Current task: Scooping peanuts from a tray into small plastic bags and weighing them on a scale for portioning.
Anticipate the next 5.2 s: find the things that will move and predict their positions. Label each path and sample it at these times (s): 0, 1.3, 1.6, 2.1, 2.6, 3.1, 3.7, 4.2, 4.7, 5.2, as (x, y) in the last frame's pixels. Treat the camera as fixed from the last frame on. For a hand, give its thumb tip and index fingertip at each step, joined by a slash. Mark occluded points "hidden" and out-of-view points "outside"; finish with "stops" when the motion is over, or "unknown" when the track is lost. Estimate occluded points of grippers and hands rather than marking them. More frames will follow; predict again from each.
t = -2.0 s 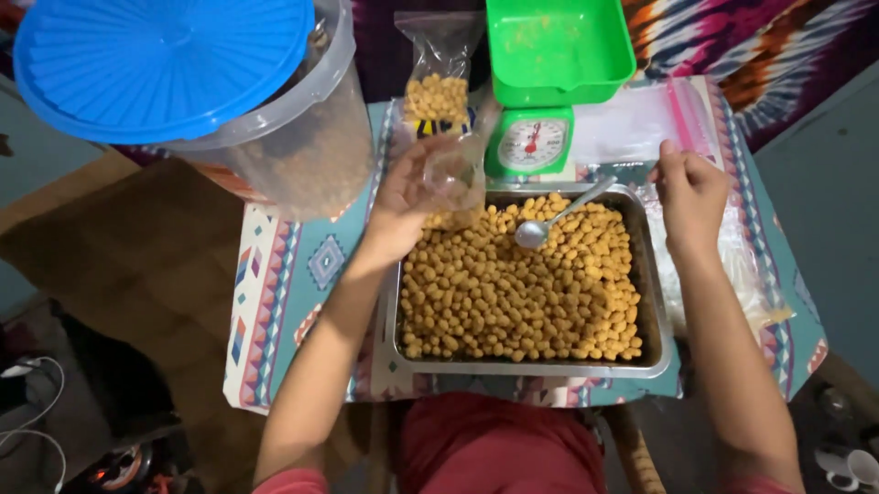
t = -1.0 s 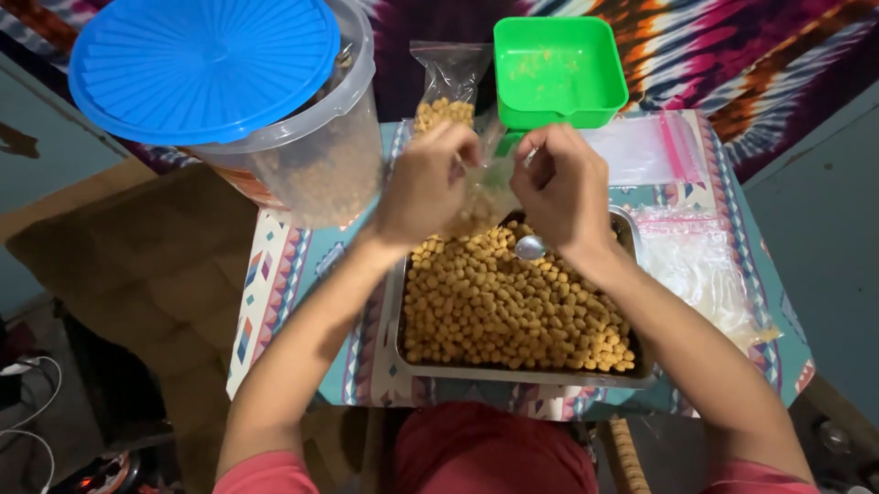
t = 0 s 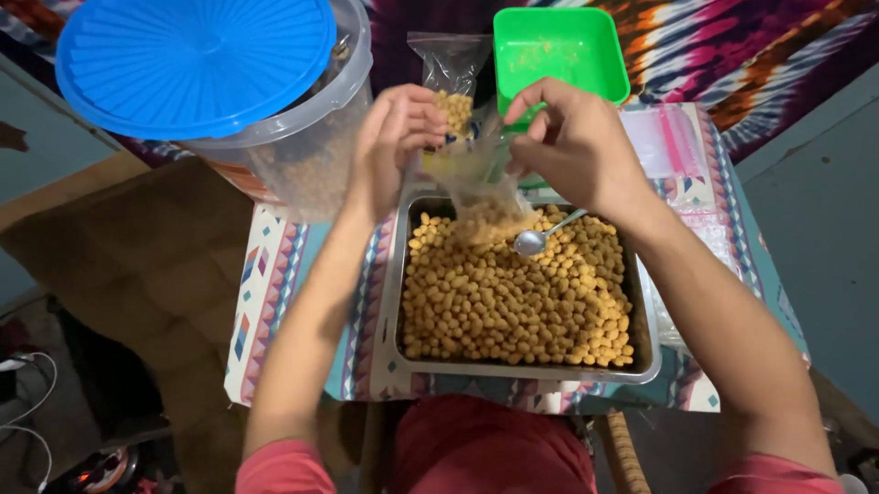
clear zip bag of peanuts: (483, 196) (503, 213) (509, 204) (485, 210) (487, 206) (493, 200) (482, 201) (490, 187) (487, 168) (496, 166)
left hand: (411, 100)/(436, 100) (507, 245)/(510, 228) (510, 237)/(499, 226) (499, 218)/(492, 218) (499, 219)/(489, 215) (507, 216)/(488, 216) (460, 184)/(484, 150) (446, 151)/(458, 155) (442, 126)/(445, 116) (438, 125)/(449, 123)
right hand: (517, 146)/(507, 128) (491, 154)/(494, 166) (503, 145)/(516, 136) (494, 169)/(486, 177) (515, 160)/(505, 187) (514, 143)/(493, 153) (518, 177)/(518, 171) (546, 148)/(565, 149) (550, 128)/(556, 111) (549, 119)/(582, 75)

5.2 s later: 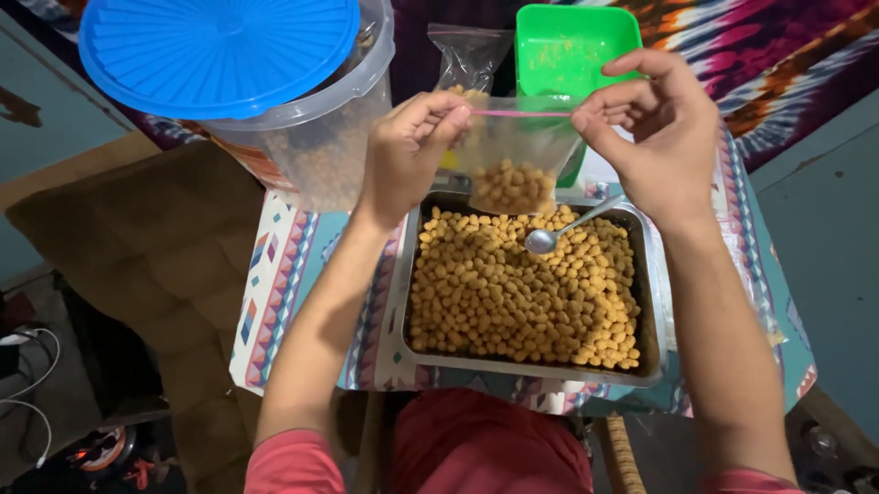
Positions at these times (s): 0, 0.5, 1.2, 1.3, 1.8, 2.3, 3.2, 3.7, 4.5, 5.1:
clear zip bag of peanuts: (518, 159) (483, 168) (504, 171) (502, 170) (506, 170) (506, 173) (517, 185) (505, 191) (516, 194) (544, 177)
left hand: (463, 115)/(473, 114) (470, 114)/(481, 112) (526, 131)/(513, 126) (525, 134)/(509, 127) (525, 128)/(514, 117) (527, 134)/(515, 117) (526, 150)/(519, 134) (527, 156)/(521, 139) (516, 155)/(509, 150) (501, 133)/(495, 135)
right hand: (575, 114)/(611, 71) (514, 144)/(517, 142) (557, 136)/(559, 129) (554, 140)/(556, 134) (569, 141)/(570, 133) (572, 142)/(571, 139) (572, 146)/(573, 141) (542, 159)/(550, 149) (547, 152)/(554, 145) (615, 130)/(617, 125)

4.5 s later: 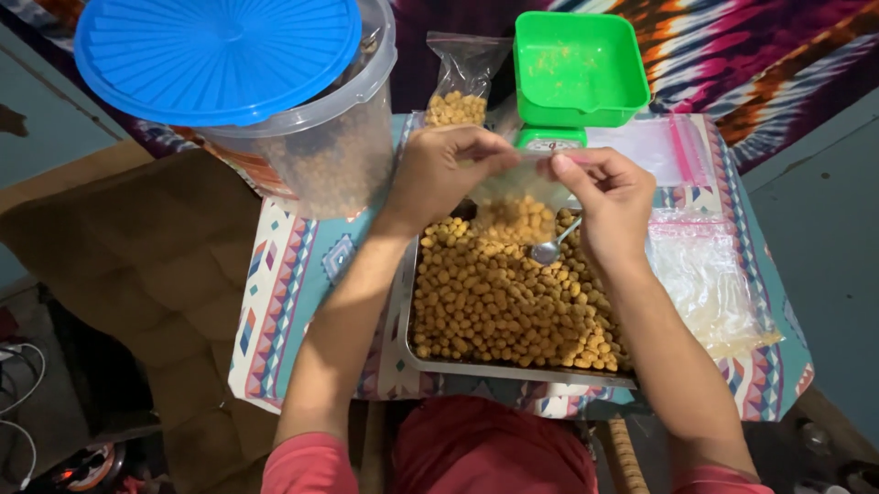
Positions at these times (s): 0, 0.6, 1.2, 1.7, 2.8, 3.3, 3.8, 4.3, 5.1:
clear zip bag of peanuts: (518, 198) (546, 181) (573, 164) (466, 118) (463, 93) stops
left hand: (518, 158)/(512, 154) (505, 137)/(498, 139) (546, 227)/(547, 128) (467, 145)/(457, 120) (627, 310)/(660, 227) (541, 187)/(568, 150) (523, 302)/(572, 234) (594, 206)/(600, 133) (557, 235)/(551, 203)
right hand: (549, 156)/(555, 149) (615, 133)/(616, 129) (650, 100)/(649, 101) (738, 149)/(748, 131) (624, 191)/(550, 182) (620, 288)/(638, 153) (523, 293)/(523, 180) (649, 254)/(669, 165) (740, 229)/(740, 237)

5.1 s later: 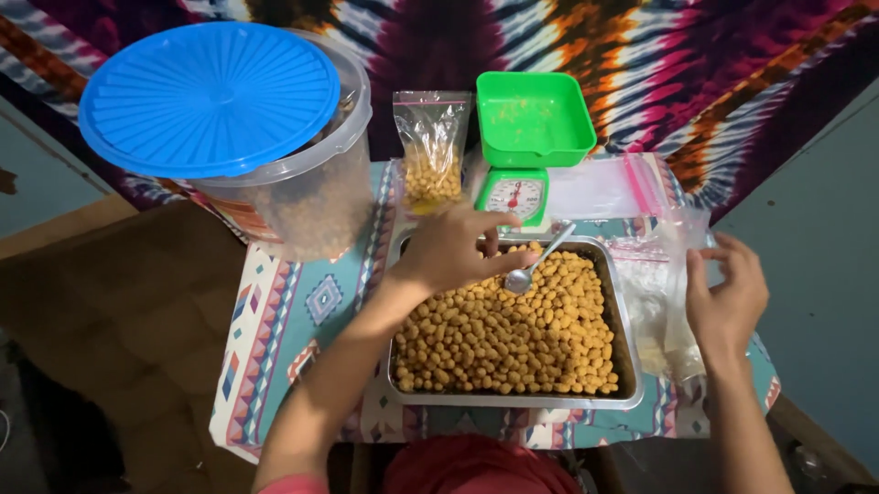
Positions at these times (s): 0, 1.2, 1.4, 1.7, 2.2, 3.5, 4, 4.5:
clear zip bag: (683, 285) (478, 252) (487, 239) (468, 224) (470, 223) (468, 196) (480, 235) (494, 212)
left hand: (527, 261)/(522, 234) (503, 201)/(502, 158) (499, 211)/(494, 188) (495, 241)/(481, 218) (467, 224)/(463, 216) (460, 215)/(456, 215) (467, 219)/(466, 235) (500, 259)/(464, 206)
right hand: (695, 251)/(697, 259) (531, 233)/(529, 225) (530, 232)/(530, 231) (483, 255)/(495, 249) (496, 244)/(509, 232) (519, 238)/(524, 228) (506, 243)/(501, 249) (509, 248)/(517, 227)

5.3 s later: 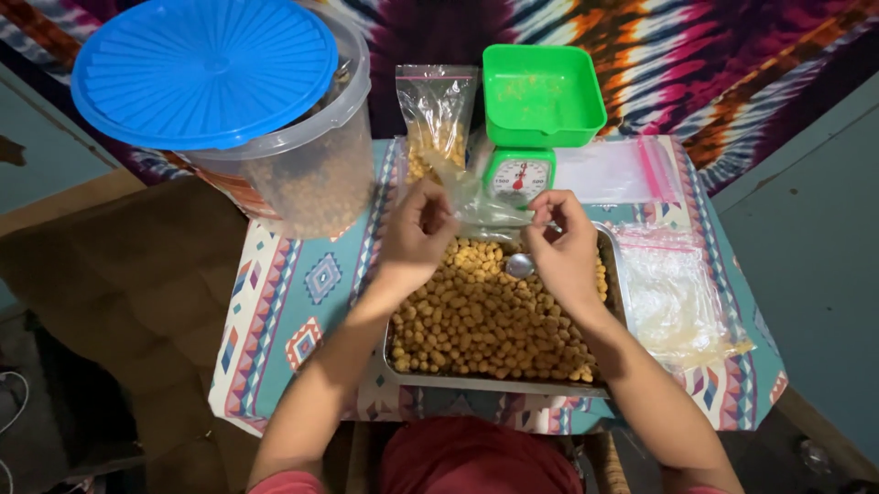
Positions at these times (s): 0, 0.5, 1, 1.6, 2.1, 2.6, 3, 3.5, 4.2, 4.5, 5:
clear zip bag: (479, 203) (474, 232) (473, 238) (490, 218) (473, 233) (439, 196) (456, 197) (467, 218) (467, 209) (462, 208) (458, 200)
metal spoon: (525, 261) (525, 261) (525, 261) (525, 261) (525, 261) (525, 261) (544, 245) (542, 250) (520, 251) (518, 251) (514, 237)
left hand: (450, 218)/(449, 215) (488, 254)/(487, 205) (489, 237)/(479, 215) (444, 217)/(430, 218) (486, 278)/(488, 193) (480, 229)/(441, 152) (501, 238)/(465, 164) (503, 274)/(483, 180) (504, 266)/(481, 177) (499, 260)/(475, 175) (488, 245)/(462, 168)
right hand: (533, 231)/(530, 209) (513, 223)/(512, 200) (497, 242)/(488, 224) (503, 251)/(519, 199) (479, 273)/(488, 230) (557, 221)/(594, 203) (560, 218)/(589, 209) (555, 220)/(586, 213) (597, 213)/(605, 217) (552, 252)/(577, 255) (560, 220)/(578, 226)

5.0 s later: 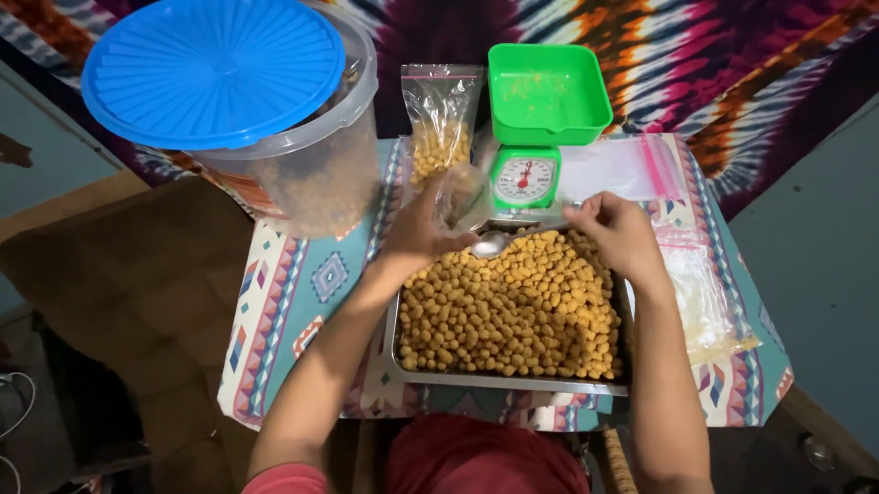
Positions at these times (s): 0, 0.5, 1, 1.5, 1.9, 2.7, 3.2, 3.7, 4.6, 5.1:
metal spoon: (521, 233) (518, 224) (519, 228) (503, 230) (513, 235) (532, 223) (565, 219) (606, 181) (558, 249) (537, 222)
left hand: (493, 242)/(466, 166) (492, 241)/(465, 171) (483, 227)/(451, 169) (483, 231)/(444, 162) (494, 234)/(457, 165) (497, 244)/(468, 169) (500, 260)/(476, 182) (500, 246)/(479, 179) (484, 252)/(467, 187) (494, 255)/(468, 180)
right hand: (564, 217)/(583, 223) (545, 219)/(532, 217) (541, 208)/(531, 213) (530, 214)/(521, 219) (556, 198)/(538, 219) (594, 177)/(570, 199) (645, 148)/(610, 172) (669, 172)/(623, 172) (547, 184)/(534, 206) (564, 175)/(547, 196)

